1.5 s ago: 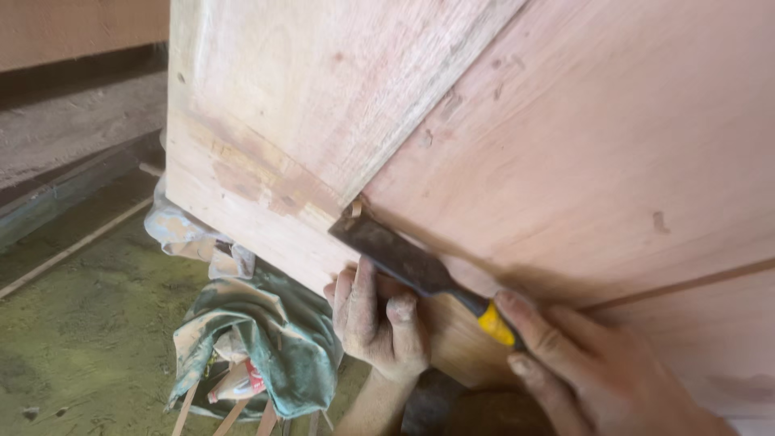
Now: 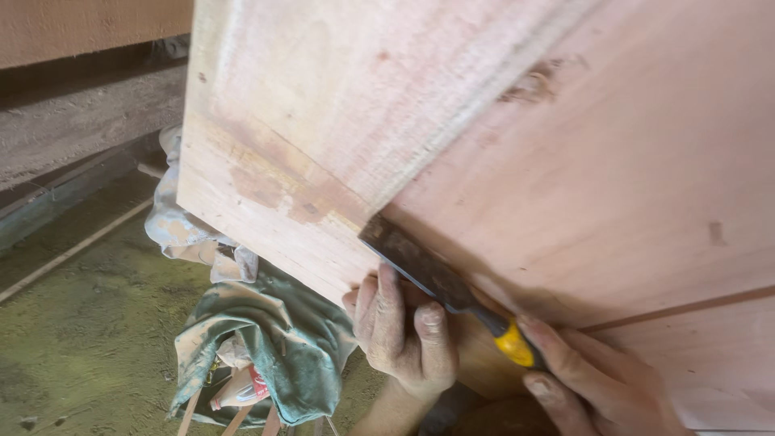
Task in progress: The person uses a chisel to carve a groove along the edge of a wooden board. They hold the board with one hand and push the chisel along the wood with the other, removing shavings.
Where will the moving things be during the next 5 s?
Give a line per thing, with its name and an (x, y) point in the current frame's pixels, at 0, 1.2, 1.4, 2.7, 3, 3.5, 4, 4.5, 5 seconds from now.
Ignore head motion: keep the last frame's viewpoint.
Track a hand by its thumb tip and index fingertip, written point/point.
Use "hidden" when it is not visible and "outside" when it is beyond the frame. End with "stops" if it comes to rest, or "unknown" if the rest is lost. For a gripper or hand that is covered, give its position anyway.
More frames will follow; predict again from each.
chisel with yellow and black handle: (451, 291) (571, 400) (557, 390) (479, 323) (444, 300) (428, 289) (624, 267) (502, 334) (493, 311)
left hand: (433, 310)/(383, 261) (505, 379)/(398, 279) (495, 370)/(391, 274) (415, 293)/(364, 255) (371, 264)/(332, 239) (351, 255)/(317, 225) (376, 223)/(295, 192) (367, 276)/(313, 219) (413, 283)/(340, 226)
right hand: (528, 377)/(527, 320) outside/(651, 410) outside/(639, 413) (577, 421)/(558, 351) (550, 408)/(526, 331) (509, 392)/(495, 315) (632, 358)/(634, 297) (582, 428)/(575, 360) (589, 403)/(572, 335)

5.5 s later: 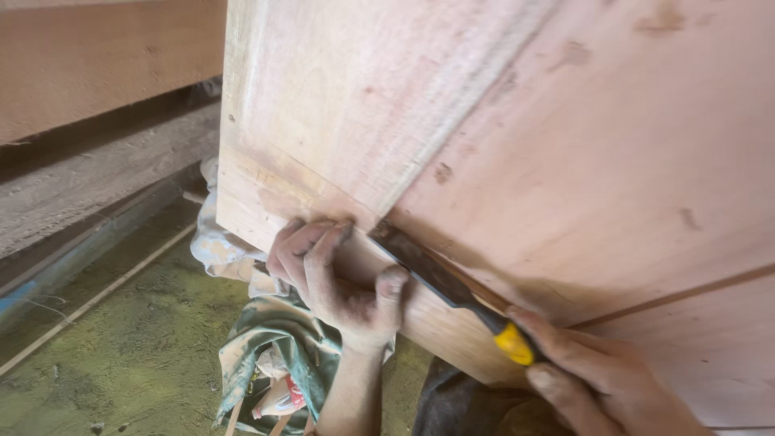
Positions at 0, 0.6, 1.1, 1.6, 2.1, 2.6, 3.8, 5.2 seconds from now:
chisel with yellow and black handle: (455, 292) (602, 320) (635, 370) (646, 393) (621, 382) (593, 364) (606, 370) (468, 267)
left hand: (402, 271)/(344, 228) (363, 208)/(329, 201) (542, 358)/(481, 309) (600, 402)/(484, 314) (592, 398)/(484, 317) (583, 395)/(479, 315) (560, 384)/(451, 300) (523, 354)/(447, 295)
right hand: (536, 378)/(522, 320) (702, 423)/(701, 352) outside/(726, 394) outside/(735, 414) outside/(703, 410) outside/(674, 382) outside/(695, 398) (586, 361)/(557, 292)

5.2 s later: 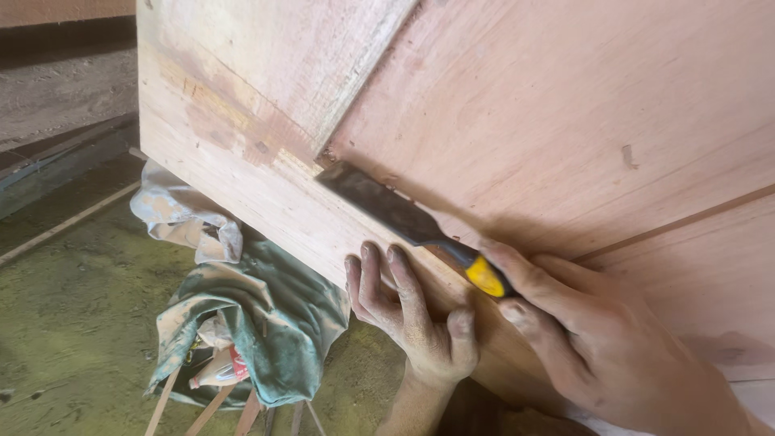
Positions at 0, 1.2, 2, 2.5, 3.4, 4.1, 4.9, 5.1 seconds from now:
chisel with yellow and black handle: (418, 226) (607, 385) (584, 371) (555, 339) (540, 330) (524, 324) (514, 311) (499, 299)
left hand: (461, 311)/(393, 251) (596, 424)/(512, 334) (586, 410)/(500, 325) (586, 408)/(508, 332) (573, 402)/(505, 328) (565, 393)/(502, 329) stops
right hand: (521, 322)/(502, 255) outside/(656, 392) outside/(650, 390) (644, 423)/(617, 348) (628, 422)/(601, 346) (606, 410)/(578, 335) (589, 398)/(560, 315) (590, 393)/(565, 319)

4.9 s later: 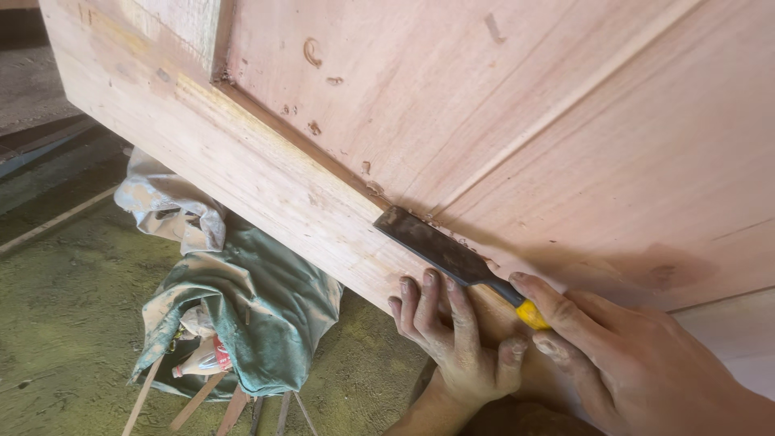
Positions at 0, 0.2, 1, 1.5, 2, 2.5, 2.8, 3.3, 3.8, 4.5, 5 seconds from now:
chisel with yellow and black handle: (466, 266) (440, 246) (472, 270) (477, 284) (567, 241) (550, 343) (546, 343) (543, 356) (484, 323) (533, 346) (503, 314)
left hand: (517, 345)/(450, 281) (514, 347)/(452, 281) (395, 291)/(351, 239) (356, 248)/(316, 202) (396, 216)/(387, 201) (445, 291)/(400, 236) (490, 332)/(396, 246) (483, 325)/(387, 246) (481, 315)/(383, 231) (490, 332)/(391, 246) (485, 327)/(392, 247)
right hand: (543, 352)/(512, 267) (534, 339)/(501, 259) (556, 356)/(539, 284) (543, 364)/(525, 286) (609, 341)/(615, 243) (612, 409)/(592, 345) (612, 414)/(584, 350) (603, 433)/(574, 360) (561, 408)/(534, 336) (595, 422)/(574, 359) (569, 395)/(539, 321)

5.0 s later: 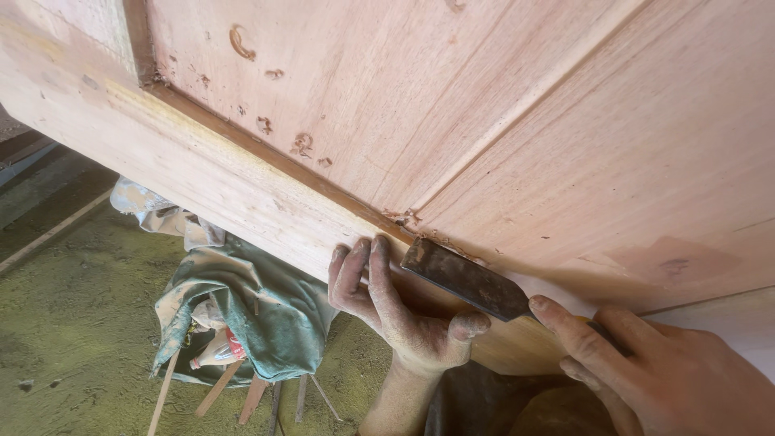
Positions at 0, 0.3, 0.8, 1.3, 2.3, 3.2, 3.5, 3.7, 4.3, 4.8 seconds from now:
chisel with yellow and black handle: (505, 300) (477, 284) (492, 289) (494, 284) (670, 309) (687, 351) (601, 334) (593, 332) (565, 322) (568, 314)
left hand: (478, 330)/(374, 246) (473, 323)/(372, 250) (470, 335)/(376, 251) (470, 336)/(378, 250) (306, 166)/(292, 153) (576, 358)/(509, 310) (581, 377)/(478, 307) (575, 367)/(459, 297) (571, 369)/(456, 297) (568, 370)/(462, 298)
right hand: (577, 382)/(544, 306) (563, 372)/(523, 292) (567, 373)/(534, 298) (558, 367)/(525, 289) (674, 384)/(679, 321) outside/(760, 371) (697, 408)/(673, 343) (686, 411)/(656, 340) (661, 405)/(629, 330) (655, 390)/(627, 315)

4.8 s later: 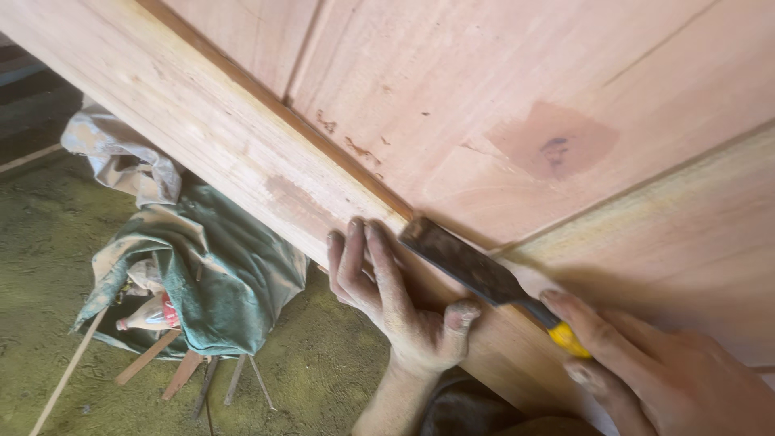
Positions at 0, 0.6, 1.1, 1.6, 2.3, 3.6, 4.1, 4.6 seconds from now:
chisel with yellow and black handle: (498, 285) (513, 295) (433, 211) (668, 395) (611, 373) (598, 378) (615, 389) (635, 381)
left hand: (468, 313)/(370, 232) (461, 306)/(384, 236) (444, 279)/(376, 225) (382, 234)/(333, 204) (600, 401)/(504, 316) (554, 388)/(488, 307) (584, 396)/(502, 309) (608, 421)/(515, 309)
right hand: (575, 370)/(555, 288) (577, 380)/(563, 298) (527, 322)/(502, 221) outside/(728, 414) outside/(672, 388) outside/(625, 379) outside/(692, 423) outside/(710, 417)

